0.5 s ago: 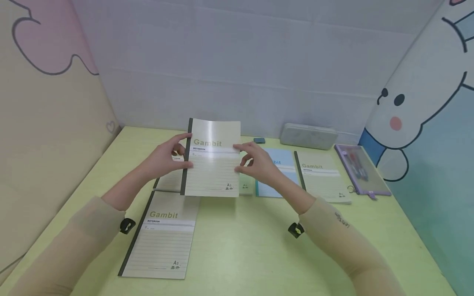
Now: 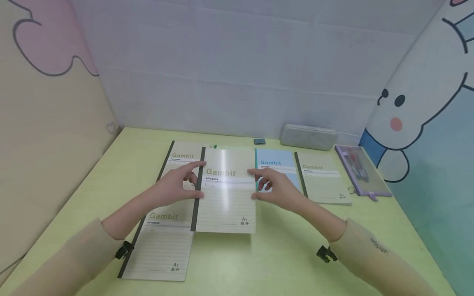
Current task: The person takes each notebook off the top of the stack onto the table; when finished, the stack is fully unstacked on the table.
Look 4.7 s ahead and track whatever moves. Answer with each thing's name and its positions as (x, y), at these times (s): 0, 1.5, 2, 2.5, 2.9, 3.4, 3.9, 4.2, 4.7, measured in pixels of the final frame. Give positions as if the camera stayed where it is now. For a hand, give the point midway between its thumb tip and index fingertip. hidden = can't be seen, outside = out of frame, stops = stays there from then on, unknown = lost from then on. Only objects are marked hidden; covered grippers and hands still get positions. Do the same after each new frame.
beige Gambit notebook: (226, 188) (228, 234) stops
left hand: (204, 180) (207, 219) (196, 181) (181, 160) (170, 158) (167, 163) (167, 165) (167, 165) (166, 159)
right hand: (248, 185) (247, 221) (239, 189) (221, 168) (210, 165) (199, 172) stops

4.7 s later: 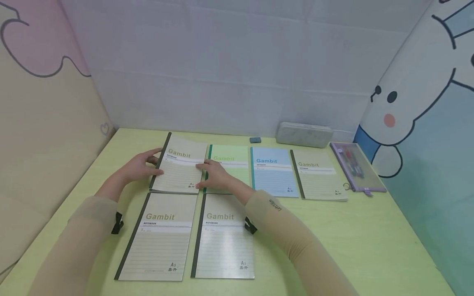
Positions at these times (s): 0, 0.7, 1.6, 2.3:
beige Gambit notebook: (179, 162) (183, 155) (208, 143) (245, 153)
left hand: (161, 160) (164, 151) (184, 139) (221, 150)
right hand: (194, 175) (196, 165) (224, 148) (266, 151)

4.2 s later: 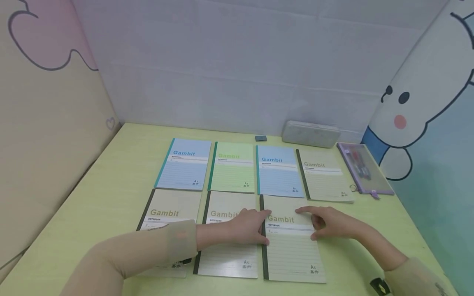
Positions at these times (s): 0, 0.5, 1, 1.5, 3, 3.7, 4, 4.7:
blue Gambit notebook: (184, 164) (184, 164) (184, 164) (184, 164) (183, 164) (184, 157) (186, 148) (210, 132)
left hand: (269, 227) (266, 212) (233, 180) (188, 149) (170, 161) (166, 149) (166, 141) (187, 128)
right hand: (302, 224) (298, 206) (272, 172) (237, 157) (198, 172) (199, 165) (203, 156) (230, 132)

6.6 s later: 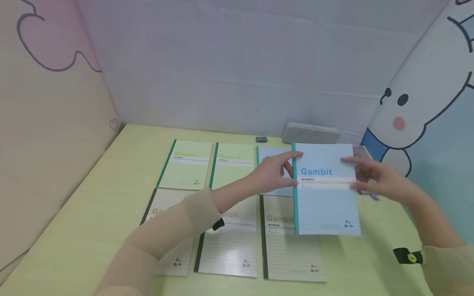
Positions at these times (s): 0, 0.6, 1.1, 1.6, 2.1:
blue Gambit notebook: (326, 187) (344, 218) (351, 237) (352, 240) (351, 241)
left hand: (300, 169) (320, 199) (326, 213) (325, 218) (323, 210)
right hand: (345, 174) (359, 199) (361, 215) (357, 220) (353, 216)

